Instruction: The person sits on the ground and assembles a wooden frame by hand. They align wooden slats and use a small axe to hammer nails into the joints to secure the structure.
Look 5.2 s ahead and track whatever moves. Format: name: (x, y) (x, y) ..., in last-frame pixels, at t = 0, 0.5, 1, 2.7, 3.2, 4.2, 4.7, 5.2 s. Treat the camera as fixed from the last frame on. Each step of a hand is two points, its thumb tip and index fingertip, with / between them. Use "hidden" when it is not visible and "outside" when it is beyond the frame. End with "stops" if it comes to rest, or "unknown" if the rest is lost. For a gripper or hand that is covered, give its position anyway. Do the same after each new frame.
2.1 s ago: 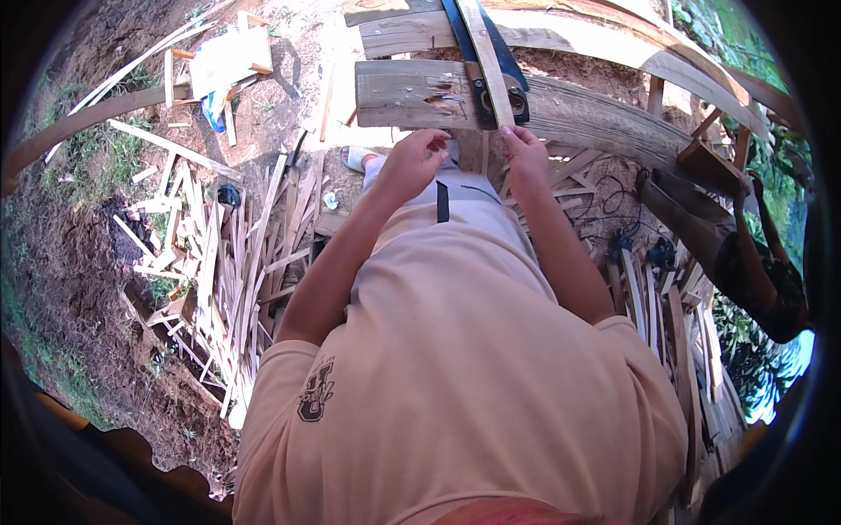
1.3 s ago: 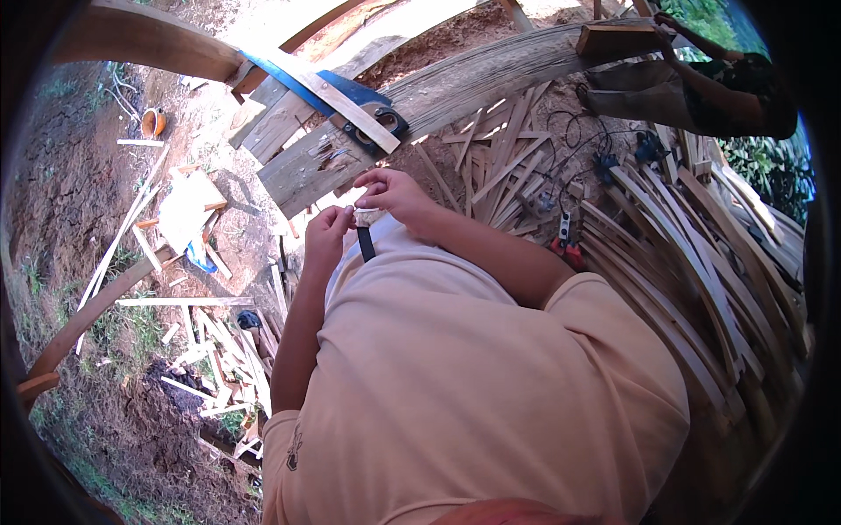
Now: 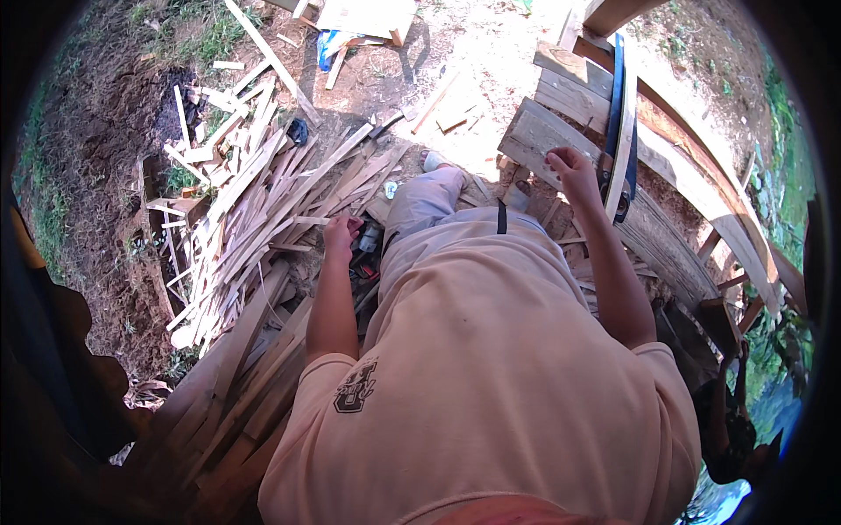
orange-brown wooden slat: (435, 101) (435, 101) (435, 101) (435, 101) (435, 101) (492, 46) outside (328, 10)
left hand: (345, 211)/(351, 215) (342, 215)/(341, 225) (315, 197)/(315, 205) (348, 38)/(346, 41) (372, 5)/(376, 6) outside (283, 19)/(287, 17) (299, 20)/(302, 17)
right hand: (549, 156)/(547, 155) (522, 103)/(529, 96) (477, 145)/(478, 152) (418, 157)/(418, 164) (453, 88)/(456, 91) (488, 80)/(501, 71) (372, 13)/outside (356, 15)/(345, 4)

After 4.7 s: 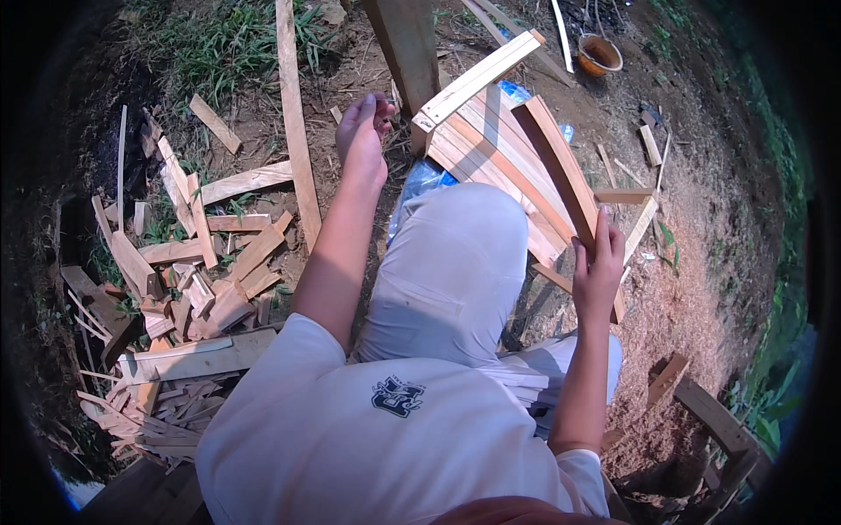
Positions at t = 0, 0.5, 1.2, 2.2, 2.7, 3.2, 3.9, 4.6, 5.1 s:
orange-brown wooden slat: (570, 184) (497, 163) (488, 172) (489, 171) (490, 172) (490, 171) (488, 173) (495, 174) (497, 177)
left hand: (373, 96)/(384, 96) (403, 121)/(411, 115) (403, 111)/(405, 110) (419, 132)/(405, 127) (416, 127)/(408, 121) (420, 126)/(419, 120) stops
right hand: (580, 244)/(603, 208) (538, 210)/(538, 172) (541, 233)/(551, 200) (540, 232)/(540, 198) (537, 233)/(540, 197) (540, 231)/(540, 197) (540, 230)/(540, 197) (539, 233)/(538, 199) (531, 236)/(531, 201)

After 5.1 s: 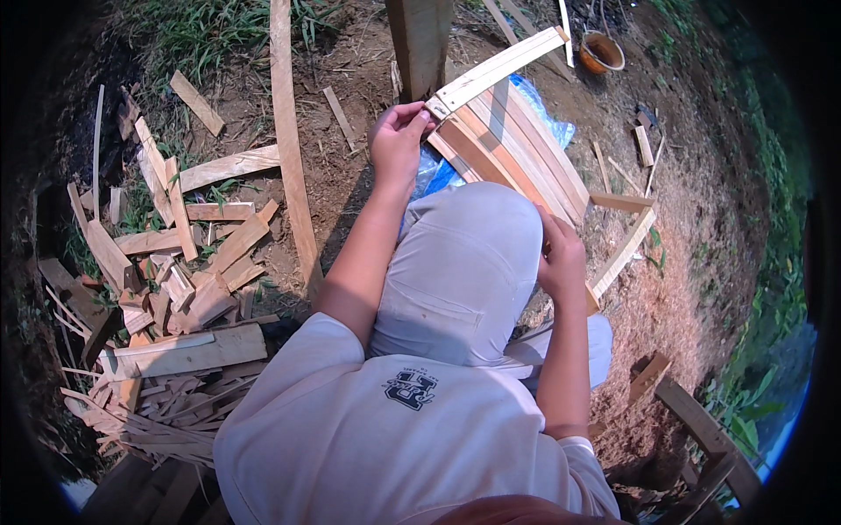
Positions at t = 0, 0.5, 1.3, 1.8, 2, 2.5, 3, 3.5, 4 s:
slatted wooden frame: (523, 150) (523, 150) (523, 150) (523, 150) (523, 150) (523, 150) (523, 150) (508, 183) (556, 194)
orange-brown wooden slat: (513, 181) (513, 177) (520, 214) (524, 220) (524, 221) (517, 215) (510, 202) (554, 186) (635, 120)
left hand: (425, 113)/(425, 106) (424, 113)/(423, 106) (367, 62)/(370, 55) (557, 152)/(567, 162) (545, 143)/(553, 155) (504, 147)/(503, 152) (501, 159)/(505, 160) (534, 125)/(542, 124) (519, 60)/(537, 58)
right hand: (533, 240)/(537, 204) (534, 240)/(539, 208) (507, 223)/(516, 199) (506, 222)/(510, 204) (506, 222)/(512, 199) (508, 223)/(514, 198) (604, 229)/(612, 225) (622, 252)/(606, 245) (699, 230)/(691, 222)

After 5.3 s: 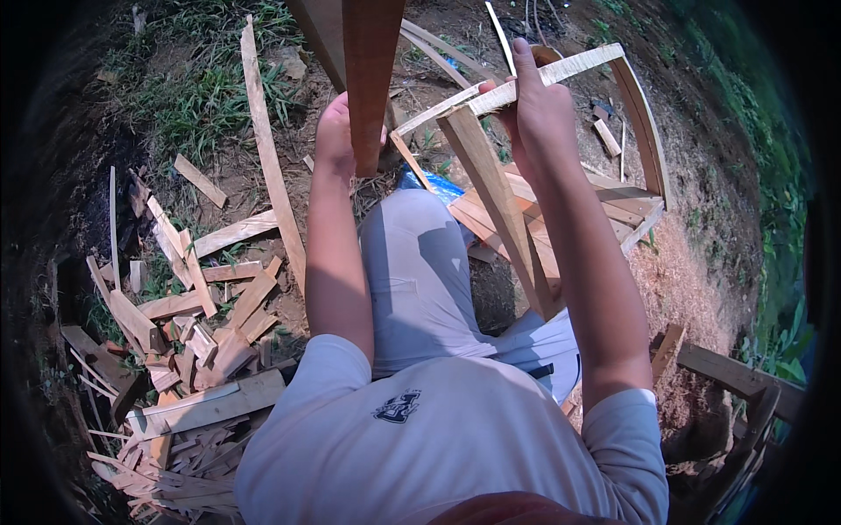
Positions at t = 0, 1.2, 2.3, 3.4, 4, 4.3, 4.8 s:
slatted wooden frame: (565, 210) (558, 182) (587, 206) (575, 180) (566, 192) (559, 199) (558, 192)
orange-brown wooden slat: (371, 72) (469, 165) (426, 159) (434, 153) (403, 133) (400, 120) (403, 128)
left hand: (366, 95)/(382, 91) (446, 129)/(456, 129) (422, 133)/(434, 135) (426, 133)/(437, 136) (377, 96)/(388, 88) (376, 96)/(385, 86) (390, 94)/(399, 85)
right hand: (525, 44)/(509, 77) (561, 77)/(541, 94) (459, 64)/(478, 80) (458, 40)/(461, 67) (448, 50)/(473, 68) (440, 50)/(470, 70) (445, 53)/(480, 73)

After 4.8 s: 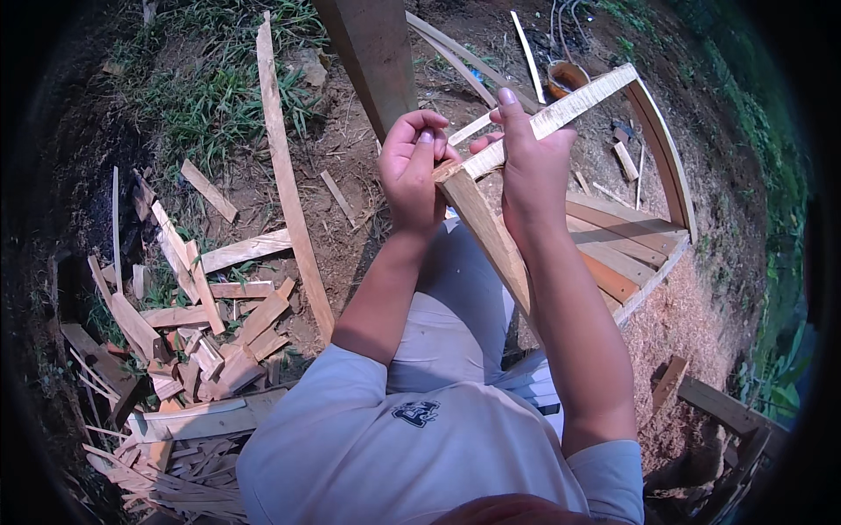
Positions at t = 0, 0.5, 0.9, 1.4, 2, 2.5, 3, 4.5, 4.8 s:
slatted wooden frame: (586, 234) (595, 224) (592, 229) (591, 231) (593, 227) (589, 225) (583, 222) (540, 193) (538, 189)
orange-brown wooden slat: (444, 171) (440, 170) (436, 171) (433, 171) (431, 168) (457, 183) (437, 173) stops
small metal nail: hidden hidden hidden hidden hidden (415, 134) (417, 188) hidden hidden
left hand: (432, 130)/(443, 120) (447, 137)/(462, 127) (446, 136)/(462, 127) (449, 136)/(466, 129) (449, 138)/(465, 129) (415, 139)/(425, 122) (417, 198)/(411, 182) (479, 238)/(471, 213) (483, 250)/(479, 223)
right hand: (502, 93)/(533, 115) (517, 98)/(535, 110) (519, 100)/(533, 111) (525, 103)/(534, 114) (529, 105)/(535, 116) (535, 106)/(536, 119) (534, 103)/(537, 117) (550, 116)/(535, 126) (552, 119)/(537, 125)

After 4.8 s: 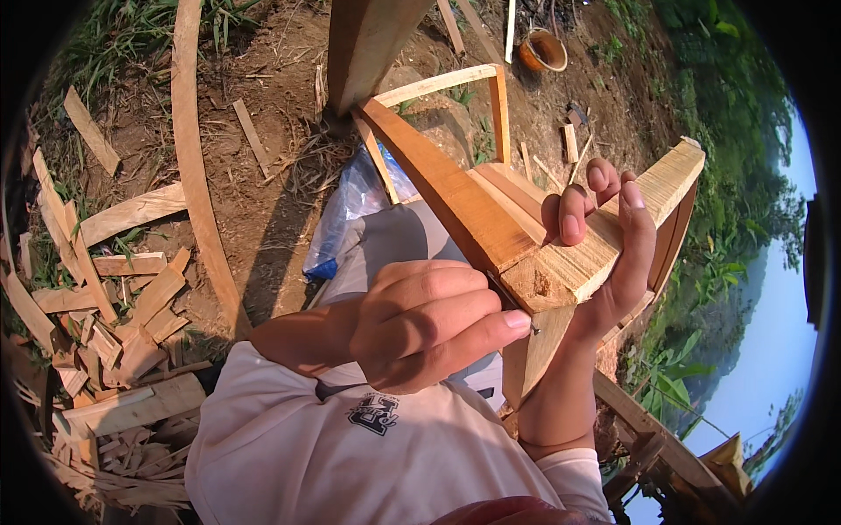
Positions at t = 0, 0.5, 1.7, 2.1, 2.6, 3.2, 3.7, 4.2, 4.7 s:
slatted wooden frame: (578, 260) (586, 262) (599, 266) (601, 301) (578, 301) (569, 286) stops
small metal nail: hidden hidden hidden (442, 246) (492, 258) (521, 227) (506, 210) stops
left hand: (495, 325)/(516, 312) (504, 326)/(522, 319) (486, 283)/(504, 282) (433, 244)/(425, 231) (491, 256)/(526, 247) (505, 232)/(525, 219) (484, 215)/(508, 207) (478, 211)/(504, 204) (476, 212)/(509, 210)
right hand: (639, 192)/(606, 175) (652, 197)/(619, 177) (632, 185)/(610, 175) (604, 156)/(601, 156) (581, 128)/(584, 130) (564, 107)/(570, 115) (562, 100)/(573, 117) (575, 113)/(575, 120) (566, 108)/(576, 120)

